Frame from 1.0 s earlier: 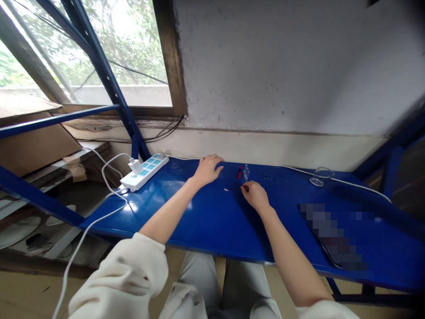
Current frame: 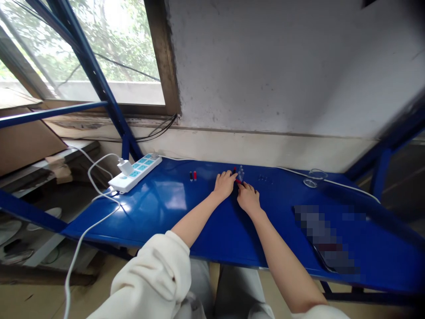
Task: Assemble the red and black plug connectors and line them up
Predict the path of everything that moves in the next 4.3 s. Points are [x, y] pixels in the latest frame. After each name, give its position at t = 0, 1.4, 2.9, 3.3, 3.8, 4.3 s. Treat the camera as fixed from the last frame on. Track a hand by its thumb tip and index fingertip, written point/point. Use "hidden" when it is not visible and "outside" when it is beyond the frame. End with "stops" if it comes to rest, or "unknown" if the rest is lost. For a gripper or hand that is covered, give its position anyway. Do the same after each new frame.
red plug connector: hidden [222, 192] [226, 184] [225, 183] [219, 171] [199, 176]
left hand: [235, 178]/[238, 173] [222, 195]/[220, 194] [223, 183]/[224, 183] [222, 180]/[223, 178] [217, 169]/[217, 168] [200, 173]/[200, 174]
right hand: [241, 191]/[238, 183] [243, 187]/[242, 186] [231, 183]/[231, 182] [229, 184]/[229, 184] [229, 184]/[228, 181] [228, 187]/[226, 187]

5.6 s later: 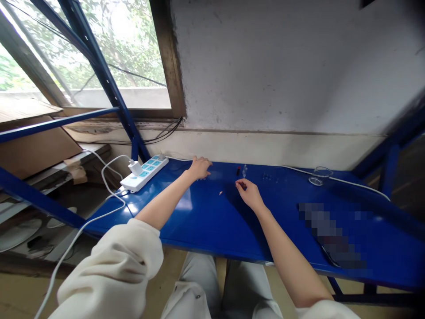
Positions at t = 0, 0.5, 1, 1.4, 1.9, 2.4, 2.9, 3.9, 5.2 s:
black plug connector: [238, 174] [235, 174] [233, 174] [224, 181] [227, 180] [227, 179] [233, 183] [208, 173] [209, 174]
clear plastic insert: [244, 173] [244, 173] [244, 173] [244, 173] [237, 176] [237, 178] [238, 184] hidden hidden
left hand: [209, 173]/[213, 167] [236, 180]/[242, 166] [233, 176]/[235, 173] [224, 180]/[223, 179] [225, 180]/[224, 179] [224, 180]/[223, 178] [231, 183]/[230, 181] [208, 172]/[208, 171] [208, 173]/[209, 171]
right hand: [238, 184]/[235, 184] [244, 188]/[244, 182] [240, 186]/[244, 179] [239, 181]/[242, 176] [236, 183]/[235, 181] [246, 175]/[244, 178] [239, 177]/[238, 180] [237, 180]/[235, 178] [237, 180]/[235, 179]

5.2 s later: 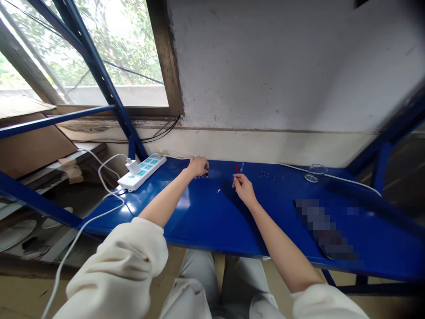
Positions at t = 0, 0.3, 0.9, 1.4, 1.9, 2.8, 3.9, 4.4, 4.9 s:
red plug connector: [237, 167] [237, 167] [234, 169] [231, 170] [226, 175] [230, 177] [213, 173] stops
left hand: [206, 172]/[207, 170] [215, 160]/[218, 157] [232, 174]/[238, 163] [230, 171]/[230, 170] [225, 177]/[222, 178] [227, 178]/[226, 177] [199, 168]/[199, 168] [212, 175]/[213, 177] [225, 185]/[225, 189]
right hand: [235, 178]/[232, 177] [237, 178]/[234, 176] [243, 180]/[242, 180] [238, 179]/[240, 173] [236, 174]/[237, 170] [237, 172]/[236, 175] [212, 177]/[213, 176] [217, 180]/[219, 175] [236, 180]/[233, 178]

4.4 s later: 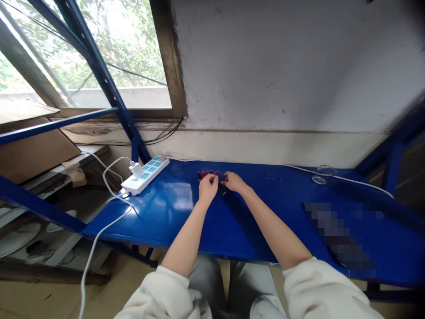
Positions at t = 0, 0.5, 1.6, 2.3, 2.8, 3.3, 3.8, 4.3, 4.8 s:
red plug connector: [217, 175] [218, 176] hidden [226, 177] [238, 180] [237, 181] [233, 182] [229, 186] [232, 186]
left hand: [217, 177]/[218, 179] [230, 187]/[230, 192] [223, 181]/[218, 168] [223, 178]/[224, 175] [235, 182]/[234, 177] [231, 178]/[232, 184] [229, 177]/[228, 181] [229, 178]/[230, 181] [232, 181]/[233, 181]
right hand: [222, 183]/[223, 177] [242, 183]/[239, 180] [239, 184]/[235, 183] [239, 182]/[236, 183] unknown

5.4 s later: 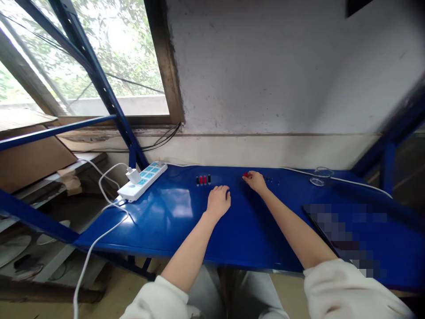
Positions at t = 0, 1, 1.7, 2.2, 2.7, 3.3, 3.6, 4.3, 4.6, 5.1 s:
black plug connector: [209, 179] [209, 179] [221, 181] [232, 183] [233, 185] [228, 186] [227, 184] [230, 189] [235, 187] [244, 177]
clear plastic insert: hidden hidden hidden hidden hidden [234, 186] [238, 174] [232, 188] hidden hidden
left hand: [229, 193]/[231, 189] [225, 192]/[226, 184] [214, 187]/[209, 172] [226, 185]/[227, 181] [229, 185]/[231, 188] [221, 179]/[222, 192] [226, 180]/[225, 183] [229, 184]/[231, 186] [225, 185]/[226, 183] [226, 192]/[229, 193]
right hand: [244, 177]/[246, 179] [246, 177]/[244, 176] [233, 193]/[230, 194] [240, 181]/[238, 190] [239, 181]/[239, 194] [239, 182]/[239, 194] [244, 178]/[240, 179] [228, 193]/[230, 195] [235, 189]/[237, 191] [243, 178]/[245, 180]

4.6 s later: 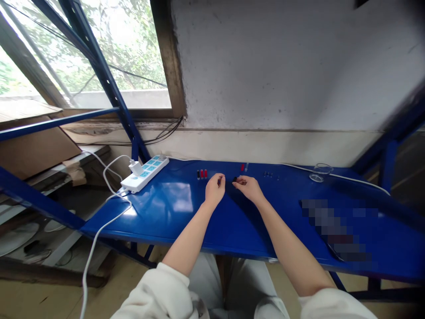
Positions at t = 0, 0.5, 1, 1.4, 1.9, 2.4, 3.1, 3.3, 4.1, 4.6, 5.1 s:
red plug connector: [206, 175] [206, 175] [206, 175] [206, 175] [218, 177] [232, 180] [230, 179] [226, 178] [230, 182] [245, 179] [244, 174]
black plug connector: [234, 180] [244, 171] [242, 171] [243, 172] [242, 171] [242, 171] [242, 171] [242, 171] [242, 171] [242, 171] hidden
left hand: [225, 178]/[226, 176] [226, 185]/[228, 186] [227, 186]/[229, 187] [224, 184]/[224, 176] [210, 180]/[204, 167] [227, 179]/[228, 178] [225, 176]/[227, 180] [221, 173]/[223, 178] [229, 178]/[231, 179] [227, 183]/[230, 180] [228, 184]/[232, 183]
right hand: [234, 183]/[236, 185] [243, 173]/[245, 175] [242, 172]/[244, 174] [245, 173]/[247, 175] [236, 181]/[237, 185] [238, 176]/[236, 187] [235, 176]/[234, 184] [234, 177]/[233, 185] [228, 185]/[230, 187] [244, 181]/[245, 183] [244, 176]/[244, 178]

